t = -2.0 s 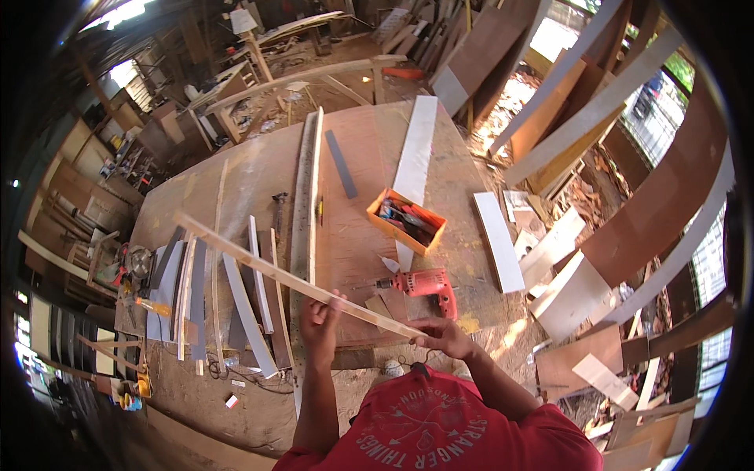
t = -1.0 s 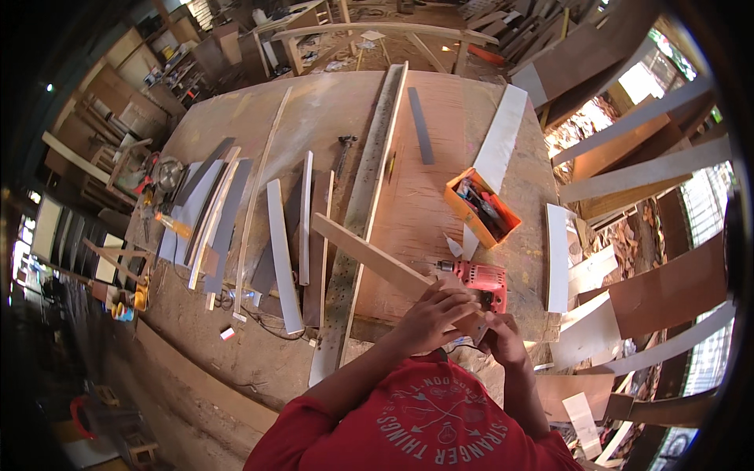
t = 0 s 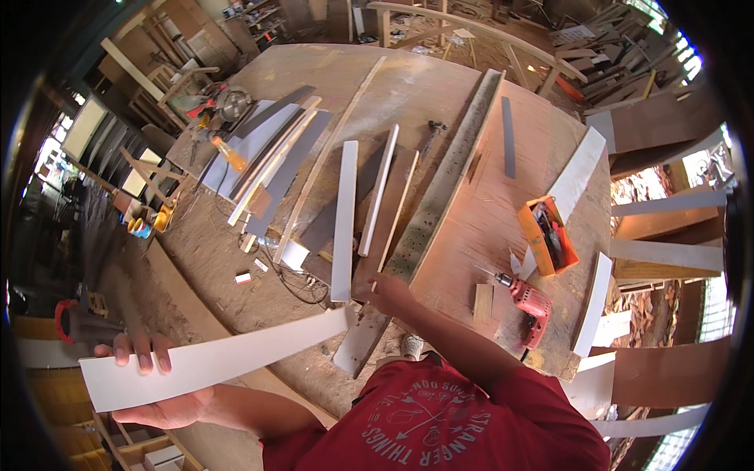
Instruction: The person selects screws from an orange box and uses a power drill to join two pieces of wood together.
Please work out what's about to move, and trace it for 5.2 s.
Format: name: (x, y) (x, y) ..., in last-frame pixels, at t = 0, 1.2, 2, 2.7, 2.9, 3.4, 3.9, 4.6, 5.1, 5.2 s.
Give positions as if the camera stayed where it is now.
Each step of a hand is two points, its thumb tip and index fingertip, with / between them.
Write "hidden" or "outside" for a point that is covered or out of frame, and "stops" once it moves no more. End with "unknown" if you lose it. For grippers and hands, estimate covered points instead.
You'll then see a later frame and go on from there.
tapered wooden plank with two screws: (218, 359) (569, 256) (605, 286) (543, 302) (570, 228) (594, 251) (559, 271) (648, 283) (693, 269) (700, 280)
plain tapered plank with a white face: (344, 220) (631, 241) (582, 326) (576, 303) (585, 292) (606, 288) (561, 312) (619, 311) (655, 332) (662, 341)
left hand: (119, 416)/(99, 339) (574, 291)/(553, 228) (599, 318)/(608, 269) (586, 244)/(586, 224) (588, 251)/(580, 209) (597, 287)/(597, 238) (549, 311)/(570, 257) (644, 325)/(647, 274) (684, 326)/(695, 287) (688, 336)/(696, 298)
right hand: (358, 293)/(370, 285) (579, 321)/(574, 303) (574, 378)/(586, 357) (576, 373)/(560, 350) (564, 361)/(568, 338) (584, 340)/(589, 316) (554, 345)/(579, 317) (578, 341)/(594, 316) (632, 355)/(654, 319) (655, 354)/(684, 319)

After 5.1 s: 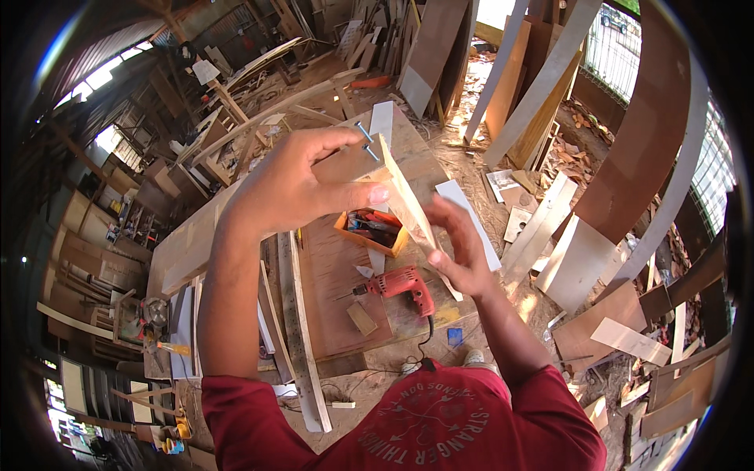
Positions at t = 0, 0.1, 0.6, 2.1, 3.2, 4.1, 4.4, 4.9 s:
tapered wooden plank with two screws: (200, 239) (203, 237) (217, 223) (214, 201) (220, 205) (384, 193) (428, 210) (398, 255)
plain tapered plank with a white face: (412, 218) (421, 216) (460, 237) (463, 233) (452, 228) (476, 235) (471, 219) (456, 206)
left hand: (373, 196)/(368, 152) (392, 191)/(387, 151) (424, 172)/(412, 135) (433, 158)/(424, 123) (434, 182)/(414, 132) (495, 215)/(452, 167) (495, 215)/(440, 184) (451, 226)/(409, 180)
right hand: (429, 253)/(433, 200) (423, 234)/(433, 166) (431, 191)/(440, 138) (444, 172)/(449, 127) (454, 155)/(451, 135) (465, 154)/(470, 141) (439, 176)/(445, 137) (464, 139)/(398, 139)

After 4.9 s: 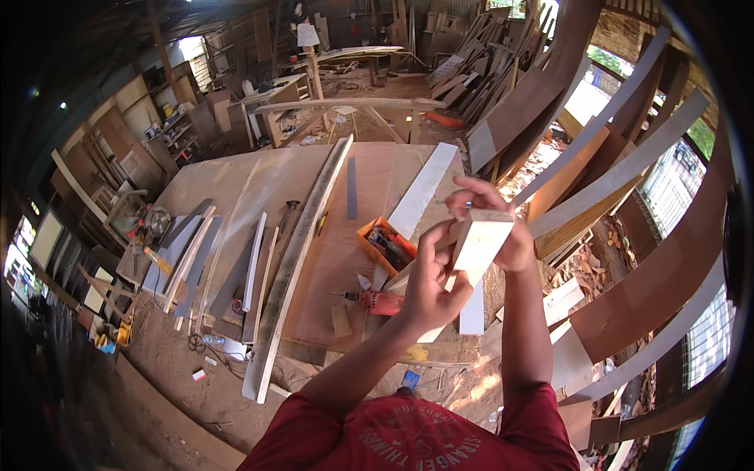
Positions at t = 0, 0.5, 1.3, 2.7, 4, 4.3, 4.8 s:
tapered wooden plank with two screws: (406, 277) (403, 221) (301, 259) (298, 263) (308, 264) (310, 265) (318, 270)
plain tapered plank with a white face: (471, 259) (318, 212) (240, 274) (230, 259) stops
red corded power drill: (384, 303) (384, 303) (384, 303) (384, 303) (384, 303) (386, 320) (357, 316)
left hand: (459, 274)/(445, 221) (312, 213)/(350, 153) (291, 292)/(293, 263) (279, 279)/(284, 243) (282, 273)/(284, 240) (283, 274)/(285, 240) (287, 279)/(290, 246)
right hand: (503, 209)/(451, 183) (437, 200)/(389, 187) (293, 278)/(304, 248) (293, 288)/(300, 248) (402, 343)/(419, 329) (398, 335)/(420, 322) (388, 358)/(405, 353)

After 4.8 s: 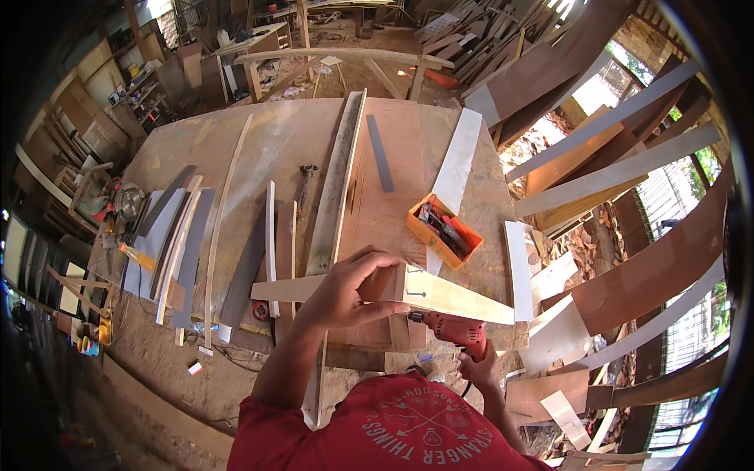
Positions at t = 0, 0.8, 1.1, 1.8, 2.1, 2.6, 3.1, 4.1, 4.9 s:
tapered wooden plank with two screws: (454, 298) (446, 302) (444, 307) (442, 312) (442, 310) (442, 311) (442, 311) (436, 313) (433, 315)
red corded power drill: (457, 329) (598, 311) (589, 323) (587, 316) (587, 314) (586, 312) (588, 312) (599, 274) (601, 280)
left hand: (404, 310)/(399, 262) (399, 312)/(394, 263) (396, 324)/(393, 273) (398, 334)/(397, 280) (399, 332)/(399, 279) (399, 333)/(400, 280) (398, 331)/(399, 279) (403, 333)/(402, 281) (403, 336)/(401, 284)
right hand: (458, 355)/(471, 347) (590, 365)/(584, 327) (595, 371)/(613, 313) (612, 356)/(620, 284) (612, 353)/(610, 288) (612, 351)/(617, 281) (613, 351)/(621, 278) (640, 314)/(619, 248) (642, 315)/(618, 256)

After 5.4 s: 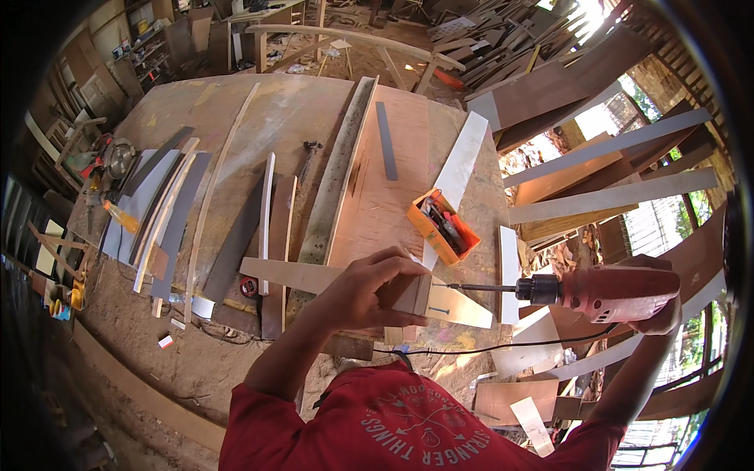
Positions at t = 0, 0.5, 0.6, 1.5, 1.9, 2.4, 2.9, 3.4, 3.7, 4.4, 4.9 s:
plain tapered plank with a white face: (310, 278) (309, 279) (310, 280) (311, 275) (308, 275) (306, 276) (311, 273) (311, 278) (308, 278) (295, 280) (295, 284)
red corded power drill: (615, 292) (610, 292) (611, 294) (607, 289) (596, 291) (591, 291) (590, 292) (591, 289) (592, 290) (608, 314) (602, 321)
left hand: (421, 326)/(424, 274) (421, 327)/(424, 275) (420, 327)/(424, 276) (420, 327)/(422, 274) (420, 326)/(422, 277) (414, 328)/(416, 278) (415, 325)/(417, 274) (416, 325)/(416, 273) (417, 327)/(414, 274) (415, 299)/(423, 275) (416, 314)/(425, 286)
right hand: (634, 328)/(624, 277) (627, 323)/(623, 273) (625, 324)/(621, 273) (619, 316)/(607, 271) (620, 320)/(598, 268) (599, 316)/(595, 265) (601, 317)/(593, 265) (618, 318)/(594, 259) (614, 325)/(594, 265) (613, 344)/(632, 288) (614, 344)/(632, 294)

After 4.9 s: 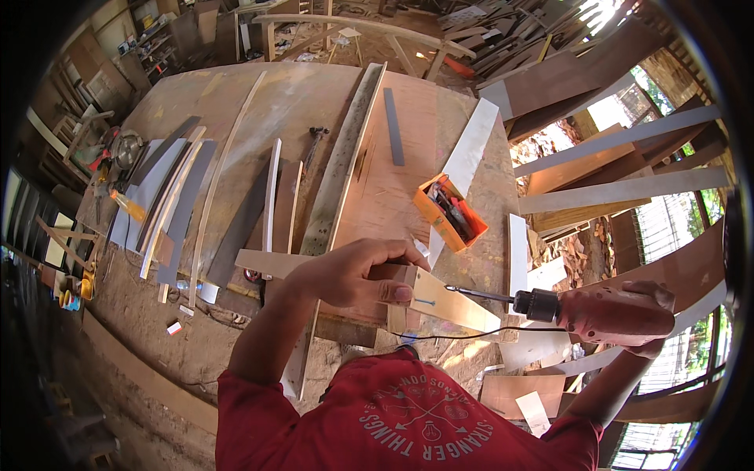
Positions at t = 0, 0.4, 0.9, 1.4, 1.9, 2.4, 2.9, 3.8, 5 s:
tapered wooden plank with two screws: (451, 303) (452, 300) (453, 301) (453, 299) (451, 303) (451, 301) (452, 298) (449, 297) (450, 276)
plain tapered plank with a white face: (289, 266) (289, 265) (291, 264) (299, 266) (300, 269) (301, 268) (303, 267) (307, 262) (289, 250)
red corded power drill: (610, 316) (610, 324) (608, 324) (609, 322) (611, 323) (609, 329) (607, 330) (593, 328) (596, 294)
left hand: (412, 299)/(423, 270) (410, 300)/(423, 266) (409, 299)/(422, 265) (420, 277)/(419, 271) (412, 265)/(409, 270) (414, 259)/(406, 271) (413, 260)/(411, 273) (416, 255)/(409, 269) (407, 258)/(418, 217)
right hand: (621, 341)/(642, 288) (621, 340)/(638, 295) (622, 349)/(637, 295) (617, 340)/(638, 290) (617, 342)/(642, 291) (615, 348)/(639, 299) (616, 348)/(638, 297) (604, 335)/(625, 292) (591, 340)/(600, 300)

